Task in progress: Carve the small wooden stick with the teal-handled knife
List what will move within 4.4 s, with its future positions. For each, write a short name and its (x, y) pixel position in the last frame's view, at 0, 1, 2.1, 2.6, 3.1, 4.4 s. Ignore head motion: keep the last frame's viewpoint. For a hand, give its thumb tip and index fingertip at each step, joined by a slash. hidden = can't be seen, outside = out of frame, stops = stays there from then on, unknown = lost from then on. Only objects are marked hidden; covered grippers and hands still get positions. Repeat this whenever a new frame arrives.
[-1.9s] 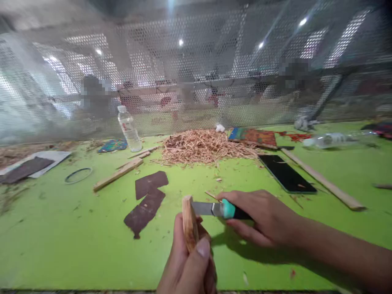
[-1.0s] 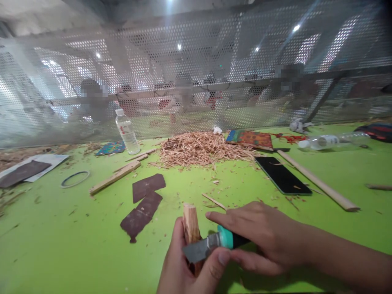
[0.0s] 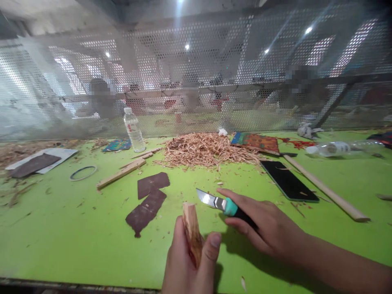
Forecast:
small wooden stick with a dark knot: (194, 240) (202, 240) (206, 242) (202, 243) (202, 252) (201, 255)
teal-handled knife: (228, 207) (227, 247) (228, 219) (225, 230) (227, 250) (220, 243)
left hand: (210, 225)/(198, 217) (235, 255)/(198, 214) (222, 231)/(207, 226) (235, 239)/(210, 218) (241, 262)/(207, 212) (235, 250)/(209, 212)
right hand: (228, 219)/(216, 194) (224, 239)/(230, 243) (230, 224)/(232, 229) (230, 231)/(236, 246) (221, 254)/(239, 262) (221, 244)/(231, 255)

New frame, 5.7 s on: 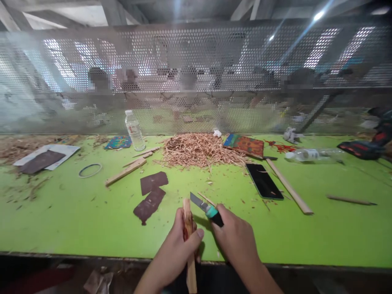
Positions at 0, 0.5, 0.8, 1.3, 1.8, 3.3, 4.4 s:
small wooden stick with a dark knot: (189, 241) (186, 237) (185, 235) (189, 234) (191, 233) (188, 230) (191, 223)
teal-handled knife: (211, 212) (210, 219) (210, 219) (208, 228) (212, 221) (213, 214) (208, 234)
left hand: (203, 224)/(197, 212) (202, 220)/(195, 207) (197, 218)/(190, 204) (210, 225)/(194, 209) (209, 221)/(196, 221) (200, 229)/(196, 203) (206, 235)/(191, 204)
right hand: (215, 217)/(216, 219) (211, 223)/(216, 227) (215, 225)/(215, 226) (214, 228)/(214, 234) (215, 218)/(216, 227) (215, 218)/(217, 221) (217, 238)/(211, 236)

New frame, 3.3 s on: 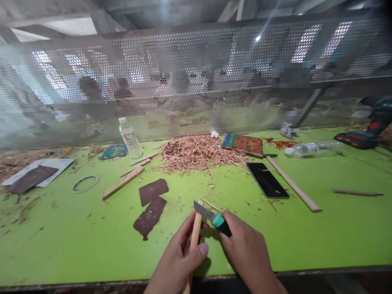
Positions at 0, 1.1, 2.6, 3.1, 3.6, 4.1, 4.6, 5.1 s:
small wooden stick with a dark knot: (194, 243) (196, 234) (201, 229) (196, 235) (198, 243) (199, 235) (198, 238) (194, 239)
teal-handled knife: (217, 220) (214, 244) (216, 238) (215, 210) (217, 225) (218, 240) (224, 199) (227, 212)
left hand: (206, 242)/(199, 211) (213, 248)/(194, 212) (223, 250)/(210, 214) (210, 229)/(198, 213) (216, 240)/(199, 214) (220, 242)/(199, 213) (212, 229)/(199, 218) (211, 238)/(193, 212)
right hand: (221, 225)/(223, 229) (224, 247)/(218, 245) (220, 240)/(220, 240) (222, 214)/(222, 219) (222, 229)/(223, 234) (226, 242)/(222, 242) (227, 208)/(229, 213) (229, 216)/(231, 219)

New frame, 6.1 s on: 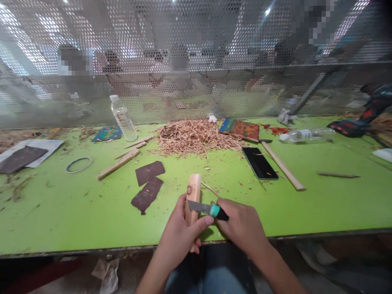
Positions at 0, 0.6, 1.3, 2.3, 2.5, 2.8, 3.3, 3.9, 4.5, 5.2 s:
small wooden stick with a dark knot: (192, 211) (196, 208) (194, 210) (201, 212) (201, 213) (194, 214) (195, 217) (192, 215) (197, 213) (197, 210)
teal-handled knife: (214, 211) (215, 215) (227, 181) (219, 208) (218, 210) (218, 208) (221, 196) (226, 182) (216, 208) (213, 220)
left hand: (214, 213)/(196, 198) (216, 216)/(201, 213) (211, 208)/(203, 207) (219, 216)/(210, 213) (217, 216)/(208, 216) (210, 215)/(207, 212) (211, 220)/(206, 208) (207, 215)/(203, 209) (212, 220)/(207, 206) (218, 221)/(204, 202)
right hand: (216, 210)/(220, 216) (223, 217)/(217, 214) (228, 187)/(229, 192) (223, 210)/(226, 216) (224, 212)/(226, 217) (224, 210)/(224, 214) (224, 200)/(224, 204) (228, 186)/(230, 189) (222, 213)/(223, 216) (219, 221)/(218, 222)

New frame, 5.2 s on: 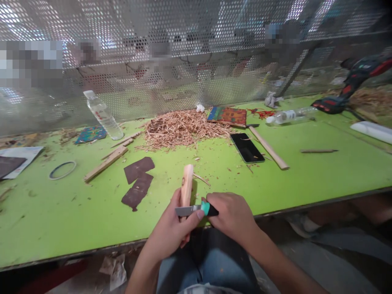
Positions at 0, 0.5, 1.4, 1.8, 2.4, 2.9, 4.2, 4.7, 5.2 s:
teal-handled knife: (205, 208) (205, 202) (202, 212) (201, 206) (212, 182) (203, 207) (216, 173) (213, 191) (213, 194)
left hand: (206, 208)/(194, 192) (204, 209)/(195, 203) (204, 218)/(192, 204) (200, 208)/(192, 210) (199, 208)/(188, 208) (203, 216)/(194, 210) (199, 211)/(195, 202) (203, 210)/(191, 205) (199, 210)/(194, 195)
right hand: (210, 208)/(209, 209) (211, 200)/(209, 199) (207, 214)/(206, 214) (206, 207)/(204, 206) (212, 186)/(216, 190) (204, 204)/(209, 210) (215, 177)/(221, 180) (211, 194)/(220, 198) (216, 197)/(221, 201)

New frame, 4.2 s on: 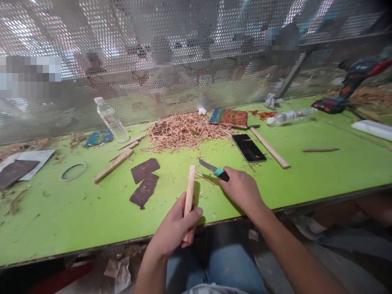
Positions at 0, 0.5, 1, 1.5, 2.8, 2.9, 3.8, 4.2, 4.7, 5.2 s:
small wooden stick with a dark knot: (189, 203) (188, 199) (191, 199) (192, 200) (190, 193) (189, 193) (190, 197) (191, 194) stops
teal-handled knife: (219, 172) (216, 189) (217, 193) (217, 195) (214, 202) (213, 203) (217, 161) (218, 175) (203, 180) (204, 145)
left hand: (204, 207)/(200, 200) (207, 206)/(195, 202) (204, 206)/(198, 194) (204, 209)/(198, 194) (208, 205)/(192, 190) (209, 207)/(194, 192) (204, 204)/(196, 200) (202, 202)/(195, 202) stops
right hand: (218, 176)/(224, 179) (215, 192)/(223, 197) (220, 195)/(224, 199) (220, 197)/(224, 201) (216, 201)/(221, 205) (216, 204)/(220, 206) (219, 165)/(221, 168) (220, 178)/(221, 182) (207, 182)/(207, 183) (200, 148)/(205, 153)

